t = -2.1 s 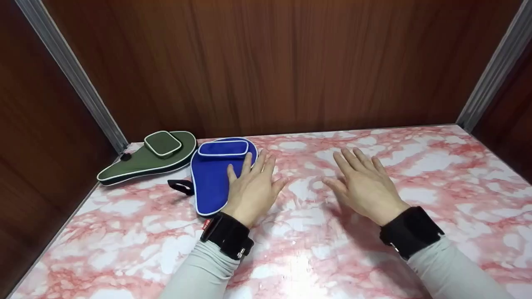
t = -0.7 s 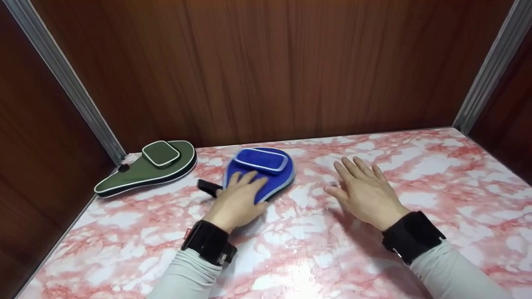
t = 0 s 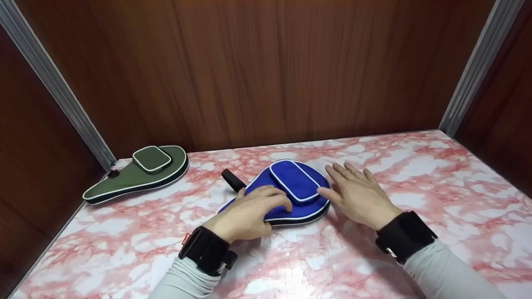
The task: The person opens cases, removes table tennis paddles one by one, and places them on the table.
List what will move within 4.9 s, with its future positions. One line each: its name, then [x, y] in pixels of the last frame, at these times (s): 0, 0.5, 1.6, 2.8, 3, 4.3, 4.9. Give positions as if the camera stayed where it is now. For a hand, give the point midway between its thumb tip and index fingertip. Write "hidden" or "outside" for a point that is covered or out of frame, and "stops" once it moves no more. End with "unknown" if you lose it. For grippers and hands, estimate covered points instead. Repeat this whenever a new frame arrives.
blue paddle case: [281, 196] [282, 196] [289, 221] [297, 230] [296, 230] [291, 214] [288, 206]
left hand: [281, 216] [282, 206] [295, 216] [301, 225] [302, 226] [299, 220] [293, 213]
right hand: [325, 176] [317, 194] [318, 189] [346, 216] [349, 217] [355, 209] [355, 209]

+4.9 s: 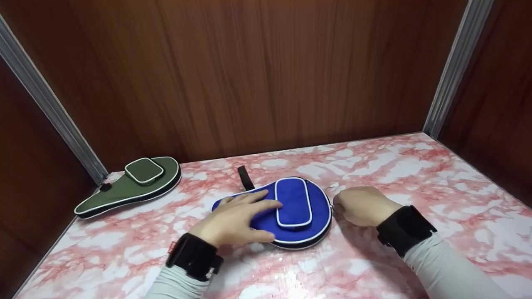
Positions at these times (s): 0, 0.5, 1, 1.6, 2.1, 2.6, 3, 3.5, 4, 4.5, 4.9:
blue paddle case: [279, 212] [281, 209] [281, 210] [278, 203] [287, 204] [288, 204] stops
left hand: [284, 218] [284, 216] [284, 216] [288, 208] [289, 212] [290, 213] [290, 213] [297, 212] stops
right hand: [344, 211] [341, 208] [346, 218] [332, 218] [347, 207] [340, 215] [331, 224] [332, 211] [331, 211] [322, 226] [315, 232]

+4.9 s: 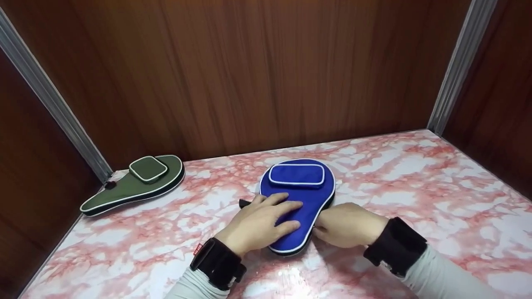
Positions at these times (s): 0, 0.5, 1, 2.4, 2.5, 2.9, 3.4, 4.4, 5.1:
blue paddle case: [295, 201] [293, 192] [293, 191] [283, 186] [283, 186] [283, 186] [283, 186] [283, 188] [276, 197]
left hand: [304, 210] [307, 215] [308, 214] [292, 214] [292, 214] [292, 213] [293, 214] [322, 186] [298, 195]
right hand: [319, 229] [334, 210] [335, 219] [341, 220] [337, 223] [324, 230] [307, 230] [339, 176] [331, 182]

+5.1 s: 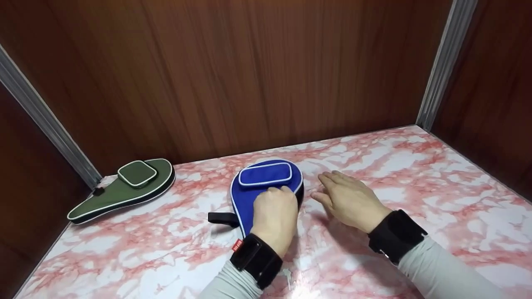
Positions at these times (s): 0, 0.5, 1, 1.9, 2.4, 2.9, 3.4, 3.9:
blue paddle case: [266, 198] [265, 198] [263, 199] [253, 203] stops
red table tennis paddle: hidden [274, 192] [274, 192] [274, 192] [257, 194] [259, 192] [262, 192] [264, 192]
left hand: [287, 195] [280, 195] [262, 190] [230, 199] [227, 200] [228, 203] stops
right hand: [320, 181] [318, 185] [318, 186] [279, 209] [274, 221] [292, 213] [295, 209] [296, 209]

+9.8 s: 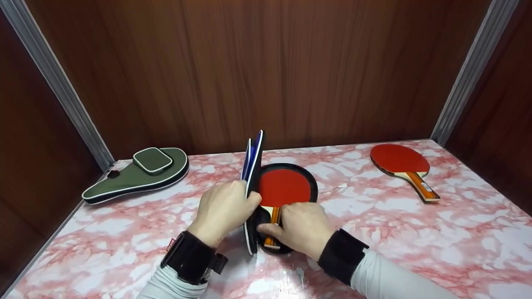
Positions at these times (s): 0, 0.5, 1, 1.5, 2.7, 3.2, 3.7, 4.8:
red table tennis paddle: [282, 198] [279, 196] [279, 192] [280, 189] [296, 175] [336, 159] [381, 153] [408, 157]
right hand: [278, 227] [289, 225] [296, 216] [298, 205] [319, 196] [358, 178] [402, 173] [428, 177]

